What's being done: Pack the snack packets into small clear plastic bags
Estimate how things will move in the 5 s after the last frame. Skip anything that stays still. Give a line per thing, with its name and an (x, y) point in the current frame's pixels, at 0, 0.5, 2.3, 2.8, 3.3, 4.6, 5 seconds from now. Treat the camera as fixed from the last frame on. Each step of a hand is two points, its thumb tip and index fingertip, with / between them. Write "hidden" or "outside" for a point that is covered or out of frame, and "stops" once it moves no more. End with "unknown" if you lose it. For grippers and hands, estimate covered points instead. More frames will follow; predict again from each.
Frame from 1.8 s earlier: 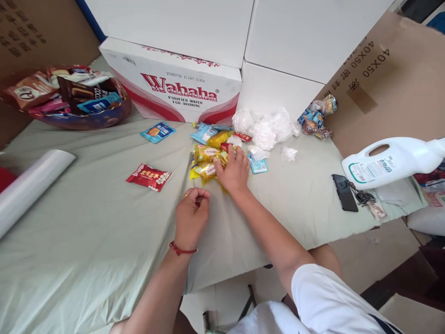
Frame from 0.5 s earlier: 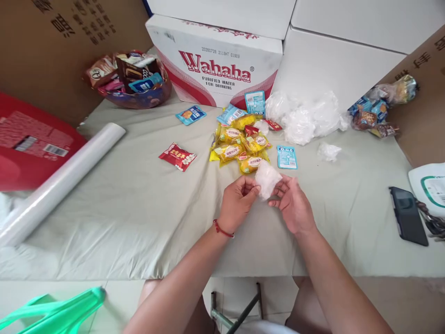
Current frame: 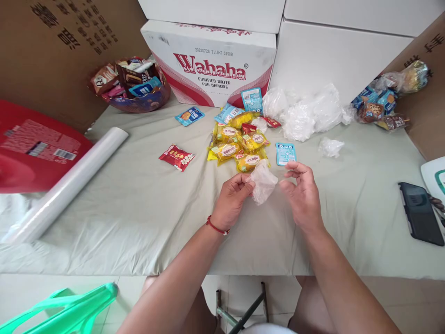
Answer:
clear plastic wrap sheet: (263, 182) (258, 192) (255, 216) (274, 217) (274, 217) (273, 197) (270, 190)
pink translucent bowl: (138, 95) (138, 95) (223, 79) (174, 39) (329, 146) (402, 128) (405, 117)
bunch of assorted snack packets: (129, 78) (129, 78) (224, 102) (218, 107) (212, 111) stops
left hand: (259, 182)/(251, 188) (227, 176)/(223, 181) (188, 87)/(198, 86) (187, 113)/(205, 102) (287, 225)/(291, 211) (261, 207)/(266, 215) (269, 207)/(261, 216)
right hand: (280, 181)/(287, 168) (274, 186)/(275, 188) (275, 203)/(268, 208) (282, 195)/(285, 166) (327, 192)/(323, 186) (377, 144)/(375, 136) (378, 133)/(382, 124)

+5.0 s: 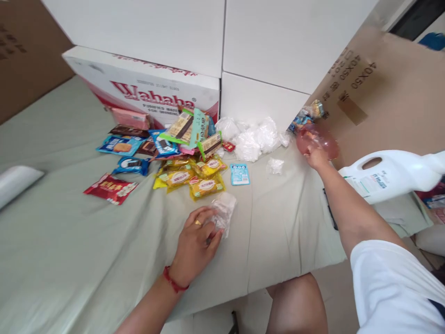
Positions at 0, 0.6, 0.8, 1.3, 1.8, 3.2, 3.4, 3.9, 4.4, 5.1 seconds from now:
clear plastic wrap sheet: (222, 212) (211, 231) (222, 196) (208, 206) (206, 201) (196, 210) (199, 199) (207, 214) (216, 221) (188, 243)
pink translucent bowl: (318, 143) (318, 152) stops
left hand: (221, 230)/(213, 241) (198, 212)/(202, 213) (175, 194)/(176, 211) (215, 210)/(213, 213) (194, 201)/(191, 207) (164, 198)/(164, 203) (151, 197)/(150, 206) (181, 222)/(183, 216) (196, 220)/(194, 215) (179, 198)/(188, 206)
right hand: (306, 153)/(307, 147) (227, 215)/(220, 215) (234, 199)/(242, 204) (216, 217)/(220, 216) (228, 208)/(232, 213) (235, 201)/(239, 198) (246, 198)/(250, 199) (246, 190)/(243, 187) (219, 203)/(213, 190) (211, 219)/(203, 221)

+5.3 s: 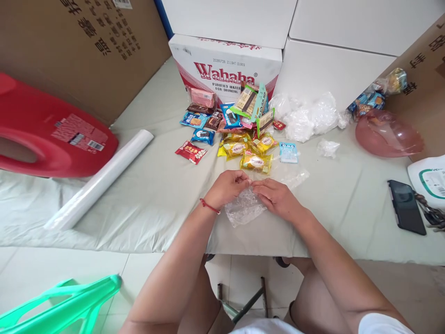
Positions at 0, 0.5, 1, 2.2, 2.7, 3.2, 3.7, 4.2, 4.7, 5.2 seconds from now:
clear plastic wrap sheet: (250, 202) (247, 196) (257, 210) (263, 221) (258, 221) (243, 225) stops
red snack packet: (191, 152) (191, 152) (191, 152) (191, 152) (191, 152) (191, 152) (182, 152) (249, 168) (236, 199) (236, 199)
left hand: (254, 182)/(250, 186) (220, 171)/(221, 177) (213, 186)/(208, 181) (249, 190)/(242, 174) (234, 186)/(227, 172) (249, 191)/(249, 179) (250, 190)/(254, 174) (232, 188)/(239, 180) (223, 186)/(233, 174) (226, 182)/(233, 172)
right hand: (259, 193)/(251, 195) (277, 207)/(270, 209) (304, 216)/(298, 216) (285, 198)/(280, 185) (283, 197)/(283, 179) (292, 171)/(287, 172) (184, 161)/(193, 149) (255, 178)/(257, 162) (273, 149)/(270, 151) (247, 132)/(258, 129)

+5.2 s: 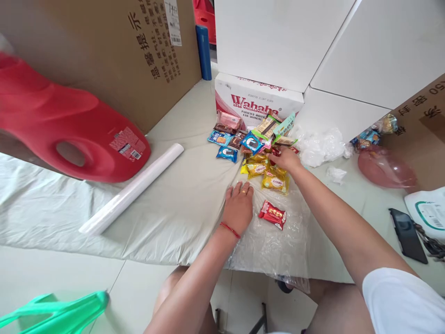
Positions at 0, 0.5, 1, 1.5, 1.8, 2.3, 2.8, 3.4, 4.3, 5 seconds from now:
red snack packet: (273, 214) (273, 214) (273, 214) (273, 214) (265, 219) stops
red snack packet: (275, 151) (290, 173) (273, 212) (270, 210) (267, 215) (260, 237) (260, 234) (273, 232) hidden hidden
left hand: (248, 198)/(253, 188) (251, 201)/(252, 190) (247, 203)/(247, 193) (255, 207)/(258, 197) (252, 207)/(256, 197) (250, 224)/(270, 219) (248, 211)/(258, 204) (246, 218)/(255, 203) (263, 220)/(266, 212) (265, 224)/(272, 215)
right hand: (267, 154)/(275, 151) (277, 173)/(272, 167) (271, 222)/(270, 203) (270, 221)/(272, 206) (274, 220)/(266, 206) (280, 217)/(273, 211) (267, 237)/(265, 221) (275, 240)/(277, 219) (274, 195)/(267, 186) (262, 197)/(260, 183)

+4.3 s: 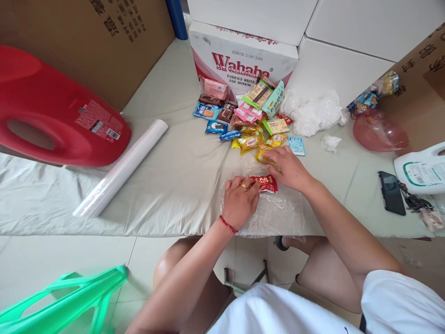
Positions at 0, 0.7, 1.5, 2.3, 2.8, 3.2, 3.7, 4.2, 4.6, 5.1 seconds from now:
clear plastic wrap sheet: (271, 206) (271, 206) (272, 205) (259, 202) (257, 202) (263, 201) (258, 202) (249, 187) (244, 183) (262, 188)
red snack packet: (264, 184) (262, 186) (260, 185) (259, 186) (260, 189) (263, 187) (262, 186) (250, 189) (253, 186) (260, 188)
left hand: (258, 190)/(261, 184) (261, 195)/(267, 186) (260, 195)/(264, 187) (236, 188)/(257, 175) (236, 185)/(248, 190) (253, 194)/(262, 198) (248, 197)/(256, 201) (246, 191)/(246, 180) (236, 176)/(223, 173) (232, 183)/(236, 184)
right hand: (268, 167)/(261, 158) (257, 170)/(254, 156) (261, 168)/(260, 172) (261, 200)/(255, 203) (258, 203)/(250, 203) (270, 229)/(261, 208) (270, 191)/(261, 188) (258, 175)/(255, 176) (258, 178)/(255, 176) (276, 175)/(272, 170)

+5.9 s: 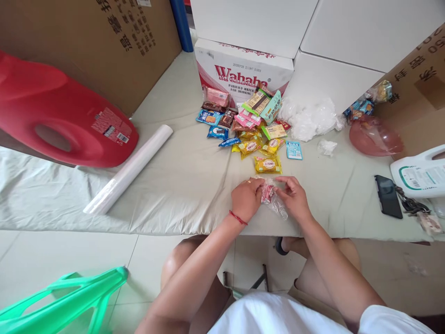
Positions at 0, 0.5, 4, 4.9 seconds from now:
clear plastic wrap sheet: (271, 197) (276, 193) hidden (355, 131)
red snack packet: (267, 193) (271, 191) hidden (355, 131)
left hand: (259, 189)/(264, 182) (266, 197)/(259, 191) (279, 189)/(283, 194) (285, 172)/(280, 172)
right hand: (275, 187)/(275, 180) (279, 197)/(282, 201) unknown

